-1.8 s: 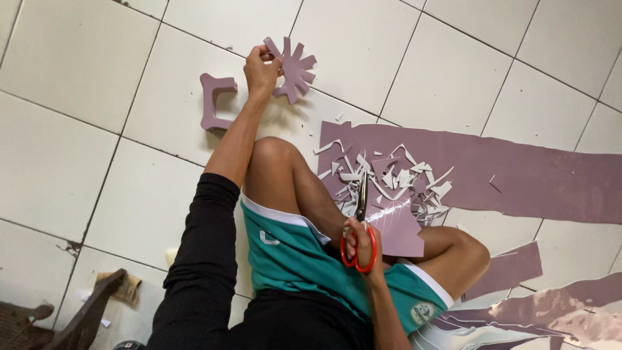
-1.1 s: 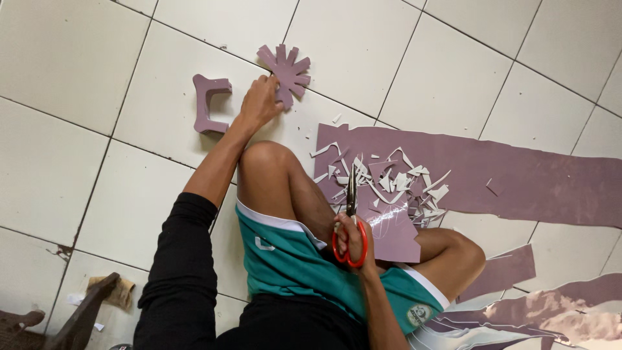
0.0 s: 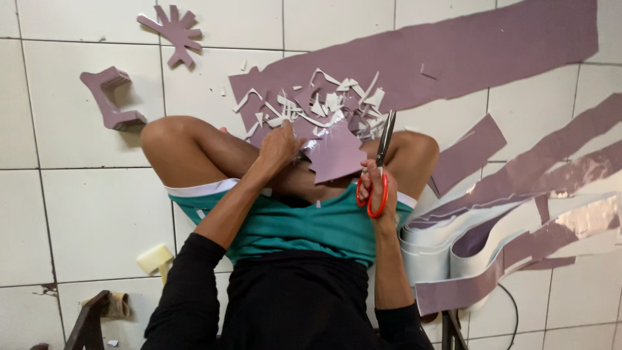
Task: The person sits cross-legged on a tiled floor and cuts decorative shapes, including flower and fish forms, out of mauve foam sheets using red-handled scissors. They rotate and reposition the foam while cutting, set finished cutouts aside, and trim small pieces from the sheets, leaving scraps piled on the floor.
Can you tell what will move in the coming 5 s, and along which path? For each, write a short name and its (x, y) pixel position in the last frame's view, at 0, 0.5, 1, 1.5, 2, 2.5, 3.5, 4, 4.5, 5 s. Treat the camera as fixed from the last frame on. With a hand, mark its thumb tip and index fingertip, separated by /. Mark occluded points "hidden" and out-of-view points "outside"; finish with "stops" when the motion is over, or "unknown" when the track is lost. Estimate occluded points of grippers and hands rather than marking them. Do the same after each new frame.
red-handled scissors: (379, 165) (359, 174) (343, 161) (329, 151) (334, 155) (337, 162) (338, 175) (355, 195) (348, 192) (378, 163)
angular mauve foam piece: (335, 154) (335, 135) (308, 43) (303, 59) (303, 69) (313, 95) (310, 126) (349, 152) (357, 149) (341, 158)
left hand: (315, 131)/(294, 119) (314, 114)/(304, 111) (299, 85)/(294, 68) (290, 97)/(328, 111) (289, 104)/(319, 108) (292, 113)/(290, 102) (281, 110)/(284, 76) (318, 123)/(315, 116) (332, 134)/(323, 126) (325, 128)/(320, 116)
right hand: (373, 159)/(360, 162) (351, 170)/(344, 173) (338, 162)/(325, 160) (328, 154)/(311, 142) (326, 155)/(314, 163) (344, 167)/(320, 163) (328, 180)/(323, 184) (339, 172)/(332, 181) (350, 170)/(332, 181) (384, 162)/(357, 164)

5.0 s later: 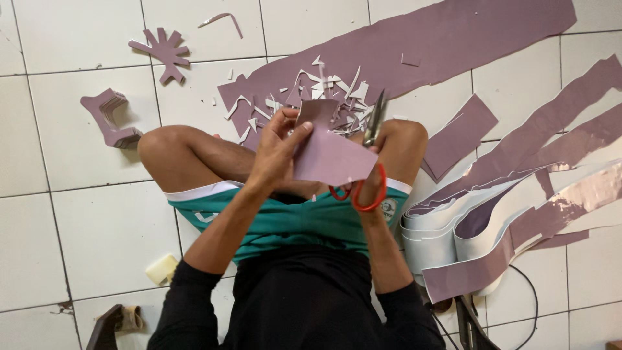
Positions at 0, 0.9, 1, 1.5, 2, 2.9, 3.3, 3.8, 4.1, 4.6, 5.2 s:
red-handled scissors: (367, 152) (332, 162) (330, 162) (333, 163) (334, 167) (344, 175) (347, 173) (349, 178) (344, 176) (345, 185) (353, 193)
angular mauve foam piece: (328, 148) (280, 76) (284, 78) (288, 78) (286, 83) (309, 119) (314, 124) (310, 133) (307, 131) (312, 141) (314, 151)
left hand: (310, 122)/(305, 112) (291, 113)/(287, 107) (295, 114)/(290, 108) (298, 116)/(296, 107) (293, 106)/(290, 106) (307, 128)/(299, 106) (312, 132)/(300, 108) (296, 128)/(293, 99) (301, 123)/(297, 94) (305, 132)/(298, 104) (298, 119)/(294, 107)
right hand: (373, 150)/(348, 155) (324, 169)/(321, 164) (323, 167)/(317, 160) (323, 166)/(320, 167) (322, 170)/(325, 182) (330, 171)/(330, 179) (335, 167)/(335, 180) (335, 174)/(338, 186) (331, 173)/(328, 177) (345, 179)/(325, 185) (341, 176)/(342, 191)

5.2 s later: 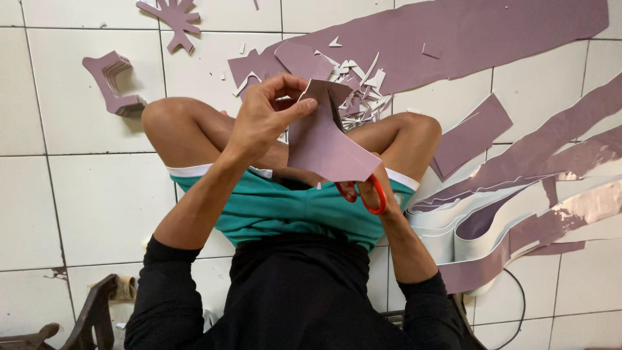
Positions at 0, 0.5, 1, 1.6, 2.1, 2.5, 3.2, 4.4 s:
red-handled scissors: (360, 185) (357, 182) (345, 182) (333, 187) (362, 165) (359, 172) (354, 169) (352, 141)
angular mauve foam piece: (326, 138) (341, 142) (349, 139) (349, 143) (262, 113) stops
left hand: (312, 103)/(309, 90) (316, 112)/(310, 80) (318, 116)/(311, 90) (322, 119)/(316, 94) (333, 121)/(338, 92) (361, 141)/(364, 105) (342, 128)/(357, 107) (328, 118)/(328, 88)
right hand: (350, 167)/(348, 182) (354, 162)/(343, 175) (341, 158)/(326, 167) (343, 162)/(323, 174) (376, 187)/(339, 158) (367, 202)/(346, 150) (359, 192)/(336, 147) (335, 173)/(372, 144)

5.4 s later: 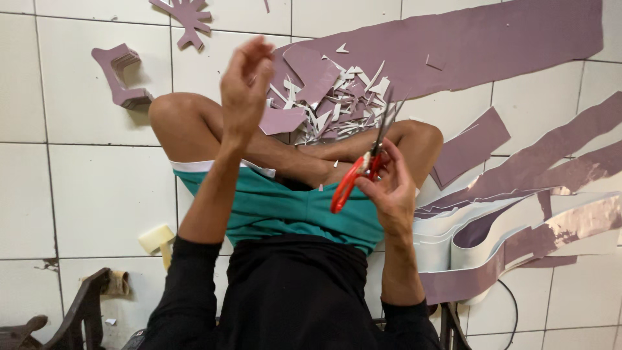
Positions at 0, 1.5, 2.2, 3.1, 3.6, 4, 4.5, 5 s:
red-handled scissors: (373, 156) (351, 179) (369, 134) (346, 148) (353, 152) (352, 151) (355, 153) (355, 140)
angular mauve foam piece: (277, 119) (301, 169) (309, 101) (293, 73) (300, 76) (312, 105) (319, 113) (334, 128)
left hand: (271, 60)/(268, 35) (290, 128)/(300, 122) (340, 114)/(347, 117) (320, 98)/(330, 98) (259, 52)/(284, 46) (306, 98)/(312, 82) (307, 105)/(312, 94) (318, 125)/(317, 117)
right hand: (359, 177)/(382, 136) (341, 182)/(340, 190) (344, 134)/(356, 127) (338, 149)/(327, 142) (343, 156)/(336, 157) (341, 155)/(328, 142) (351, 160)/(329, 155) (350, 147)/(337, 153)

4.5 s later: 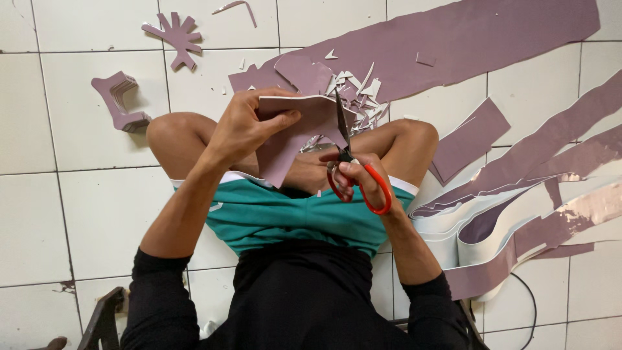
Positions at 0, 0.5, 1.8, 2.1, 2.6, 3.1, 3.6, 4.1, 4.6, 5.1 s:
red-handled scissors: (349, 157) (349, 143) (335, 154) (326, 146) (332, 149) (338, 148) (344, 149) (343, 148) (346, 138) (347, 135)
angular mauve foam piece: (298, 124) (322, 136) (301, 42) (306, 47) (312, 50) (322, 71) (320, 86) (313, 93) (319, 105) (326, 108)
left hand: (296, 115)/(300, 103) (310, 133)/(308, 125) (299, 84)/(287, 52) (302, 99)/(291, 66) (308, 103)/(298, 69) (315, 113)/(308, 81) (315, 114)/(275, 61) (294, 91)/(288, 68) (297, 118)/(284, 103) (314, 132)/(301, 129)
right hand: (345, 164)/(324, 160) (345, 151)/(332, 158) (326, 157)/(324, 148) (321, 149)/(311, 142) (321, 150)/(320, 158) (326, 148)/(328, 163) (333, 152)/(333, 166) (340, 158)/(337, 171) (344, 152)/(335, 162) (343, 144)/(332, 160)

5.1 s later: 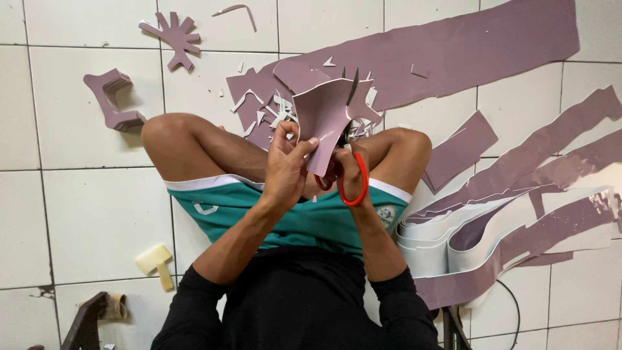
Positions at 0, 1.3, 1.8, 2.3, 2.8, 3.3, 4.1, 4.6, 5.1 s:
red-handled scissors: (344, 141) (334, 156) (333, 151) (335, 153) (337, 153) (342, 156) (349, 148) (344, 142) (363, 138)
angular mauve foam piece: (326, 114) (311, 52) (327, 61) (330, 63) (335, 90) (331, 100) (325, 110) (330, 118) (331, 121)
left hand: (312, 138)/(299, 134) (305, 93)/(293, 71) (313, 110)/(305, 86) (318, 111)/(304, 82) (310, 111)/(312, 85) (313, 121)/(313, 99) (299, 106)/(296, 90) (309, 132)/(297, 129) (305, 126)/(294, 116)
right hand: (340, 150)/(329, 166) (327, 159)/(321, 152) (324, 153)/(315, 145) (323, 153)/(322, 158) (328, 158)/(327, 174) (337, 161)/(340, 185) (347, 161)/(327, 163) (340, 149)/(331, 159) (364, 143)/(352, 141)

